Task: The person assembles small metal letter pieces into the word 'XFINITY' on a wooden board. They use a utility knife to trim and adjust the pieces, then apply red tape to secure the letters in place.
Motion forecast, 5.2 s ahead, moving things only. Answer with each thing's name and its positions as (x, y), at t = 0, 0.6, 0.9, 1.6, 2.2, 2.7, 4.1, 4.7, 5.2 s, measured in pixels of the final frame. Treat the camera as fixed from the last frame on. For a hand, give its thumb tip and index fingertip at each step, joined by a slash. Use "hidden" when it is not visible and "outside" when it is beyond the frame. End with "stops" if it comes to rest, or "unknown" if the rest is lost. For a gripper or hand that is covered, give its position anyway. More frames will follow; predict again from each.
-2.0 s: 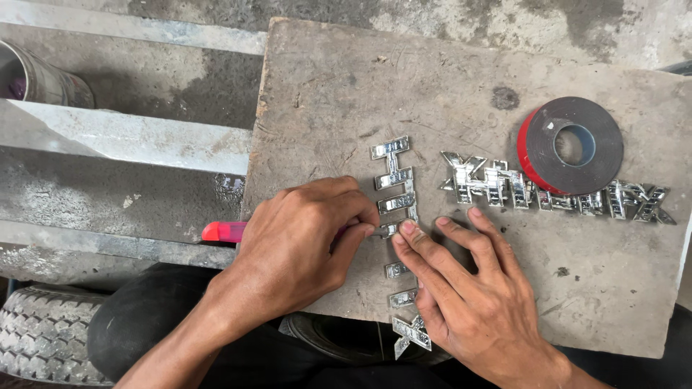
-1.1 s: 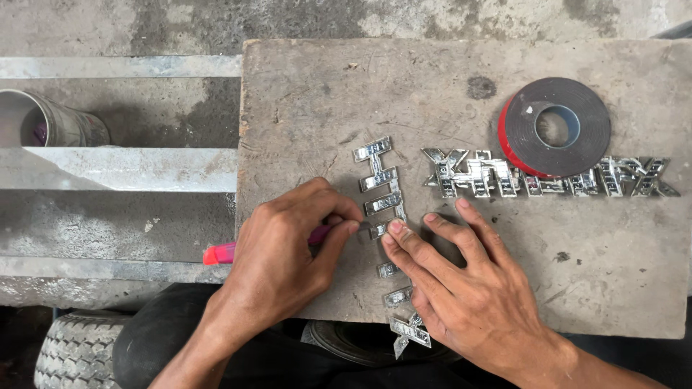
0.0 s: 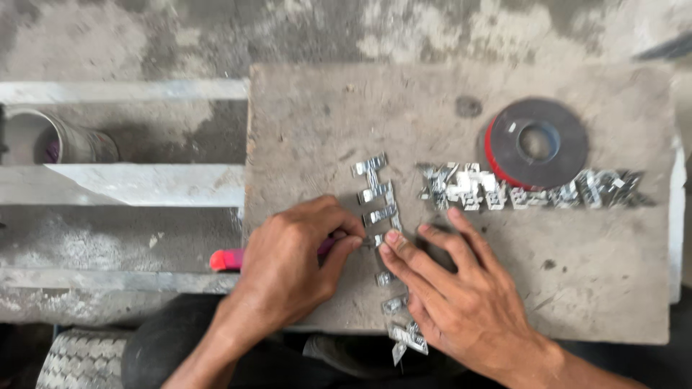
pink utility knife: (234, 259) (224, 249) (220, 244) (250, 213) (245, 233) (255, 223) (258, 216) (257, 220) (252, 233)
chrome letter emblem: (388, 252) (388, 227) (389, 231) (386, 209) (394, 256) (391, 254) (396, 221) (393, 228) (403, 256)
left hand: (354, 242)/(354, 236) (333, 209)/(332, 203) (332, 200)/(330, 193) (377, 199)/(373, 152) (383, 216)/(375, 163) (380, 209)/(375, 161) (387, 202)/(378, 154) (384, 199)/(376, 154) (388, 217)/(377, 165)
right hand: (418, 288)/(388, 247) (393, 248)/(371, 220) (387, 243)/(381, 230) (389, 225)/(384, 210) (401, 240)/(406, 239) (388, 246)/(386, 232) (400, 228)/(388, 214) (396, 232)/(388, 219) (422, 233)/(434, 239)

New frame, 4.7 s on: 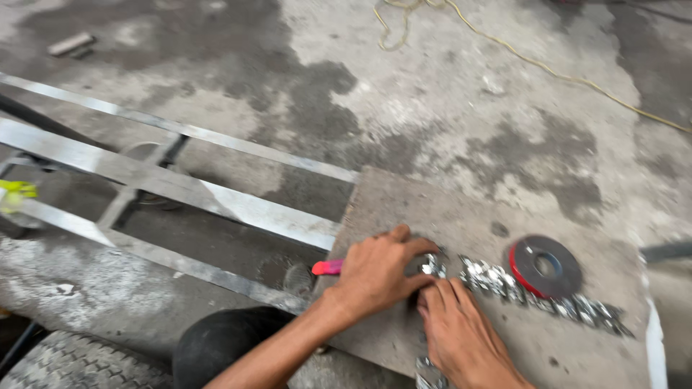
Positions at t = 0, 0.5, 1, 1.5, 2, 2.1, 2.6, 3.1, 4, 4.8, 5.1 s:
pink utility knife: (334, 267) (332, 273) (312, 269) (333, 262) (332, 264) (333, 265) (328, 266) (326, 273) stops
chrome letter emblem: (430, 308) (439, 326) (432, 315) (427, 319) (435, 322) (434, 321) (432, 318) stops
left hand: (431, 280)/(432, 247) (433, 293)/(432, 254) (402, 259)/(405, 243) (417, 279)/(423, 266) (419, 282)/(426, 267) (420, 283)/(427, 264) (413, 278)/(412, 273) (410, 283)/(406, 279) (412, 282)/(409, 279) (413, 283)/(409, 281) (413, 288)/(407, 286)
right hand: (429, 316)/(425, 303) (457, 311)/(466, 319) (433, 315)/(433, 302) (427, 315)/(428, 302) (451, 305)/(457, 311) (442, 311)/(446, 301) (437, 315)/(433, 293) (436, 316)/(431, 291) (433, 317)/(430, 294) (434, 315)/(431, 293) (433, 311)/(433, 293)

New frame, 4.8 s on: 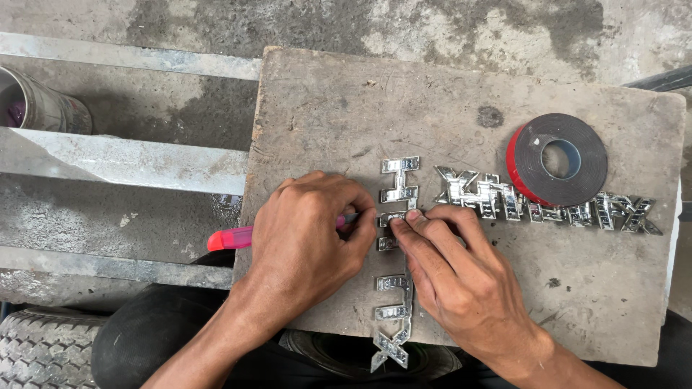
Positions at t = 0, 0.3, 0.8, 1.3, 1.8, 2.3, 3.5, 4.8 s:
left hand: (370, 217)/(364, 215) (371, 224)/(363, 222) (358, 210)/(356, 206) (369, 213)/(369, 206) (369, 217)/(370, 208) (370, 209)/(366, 206) (369, 207)/(370, 200) (366, 222)/(370, 216)

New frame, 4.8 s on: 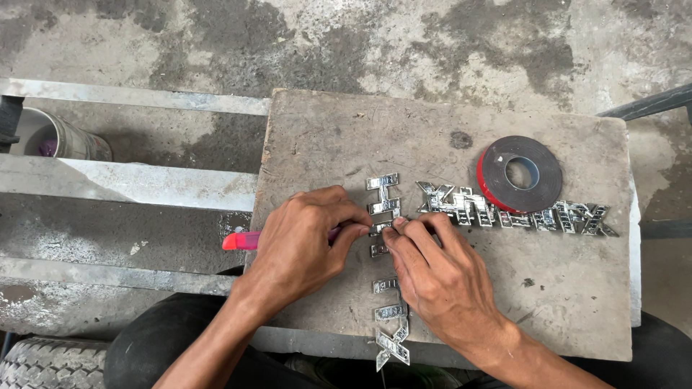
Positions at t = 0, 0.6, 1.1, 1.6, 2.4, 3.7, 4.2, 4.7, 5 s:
pink utility knife: (250, 240) (254, 244) (251, 252) (254, 253) (236, 250) (231, 257) (268, 235) (288, 228) (288, 228)
chrome letter emblem: (388, 259) (386, 259) (386, 257) (386, 259) (384, 278) (377, 279) (374, 283) (377, 274) (387, 281)
left hand: (359, 232)/(362, 226) (365, 221)/(366, 217) (362, 229)/(360, 224) (363, 228)/(362, 226) (341, 196)/(337, 192) (337, 183)/(335, 163) (380, 235)/(373, 225) (388, 245)/(384, 234) (389, 239)/(388, 229)
right hand: (392, 252)/(391, 233) (393, 253)/(390, 233) (396, 255)/(390, 230) (396, 254)/(390, 233) (381, 252)/(379, 243) (552, 262)/(574, 242) (532, 234)/(526, 178) (468, 249)/(462, 225) (444, 243)/(442, 226)

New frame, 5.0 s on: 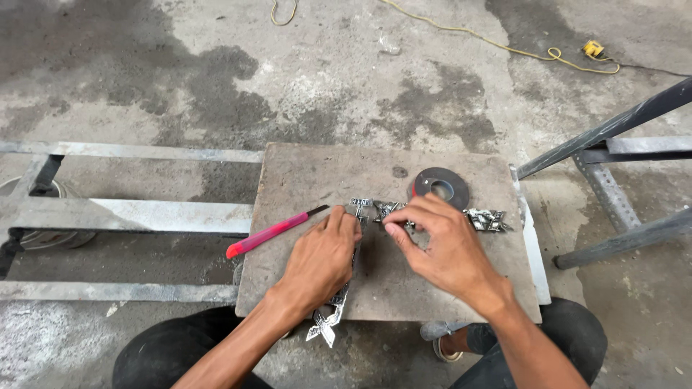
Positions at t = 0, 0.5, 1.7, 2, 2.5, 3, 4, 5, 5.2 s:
chrome letter emblem: (350, 265) (374, 257) (358, 277) (356, 272) (345, 268) (347, 270) (357, 263) (366, 252) (367, 252)
red and gray tape roll: (440, 190) (440, 190) (440, 190) (440, 190) (440, 191) (461, 173) (439, 210) (410, 226) (409, 225)
chrome letter emblem: (468, 219) (468, 219) (468, 219) (468, 219) (468, 219) (434, 187) (439, 184) stops
left hand: (352, 240)/(350, 232) (348, 227)/(351, 219) (349, 234)/(344, 239) (358, 242)/(357, 241) (364, 235)/(361, 236) (361, 236)/(363, 237) (359, 226)/(362, 217) (356, 228)/(343, 208) (358, 233)/(346, 206)
right hand: (387, 232)/(385, 222) (376, 264)/(368, 263) (362, 284)/(351, 286) (381, 283)/(374, 268) (465, 222)/(443, 197) (459, 198)/(461, 175) (462, 212)/(455, 188) (427, 233)/(421, 211) (426, 233)/(420, 211)

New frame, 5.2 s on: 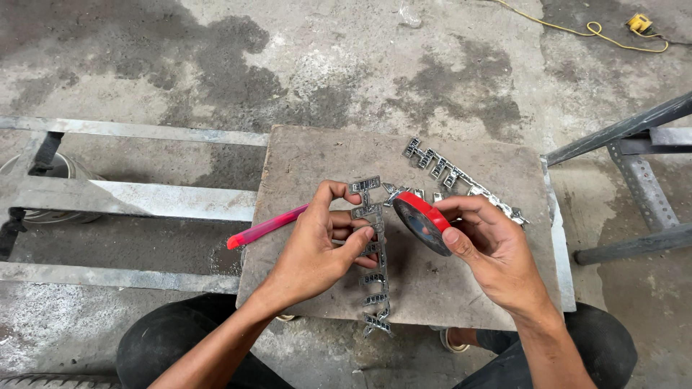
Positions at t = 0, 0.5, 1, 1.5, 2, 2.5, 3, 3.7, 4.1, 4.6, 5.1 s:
chrome letter emblem: (375, 254) (388, 261) (388, 261) (388, 260) (388, 260) (386, 264) (390, 275) (388, 271) (391, 278) (391, 279) (388, 285)
red and gray tape roll: (424, 224) (406, 225) (398, 236) (397, 234) (404, 248) (406, 252) (412, 265) (411, 273) (413, 282) (410, 285) (408, 288)
left hand: (367, 231)/(355, 201) (377, 239)/(379, 215) (374, 236)/(382, 216) (375, 238)/(385, 216) (380, 239)/(388, 222) (380, 237)/(374, 205) (386, 253)/(375, 191) (386, 249)/(369, 202) (390, 251)/(382, 245) (389, 251)/(376, 247) (390, 255)/(374, 252)
right hand: (443, 234)/(437, 208) (424, 247)/(425, 224) (403, 259)/(402, 215) (401, 263)/(402, 225) (407, 247)/(405, 235) (411, 240)/(414, 229) (413, 237)/(415, 227) (408, 244)/(409, 234) (409, 244)/(410, 235) (410, 242)/(410, 234) (410, 245)/(409, 240)

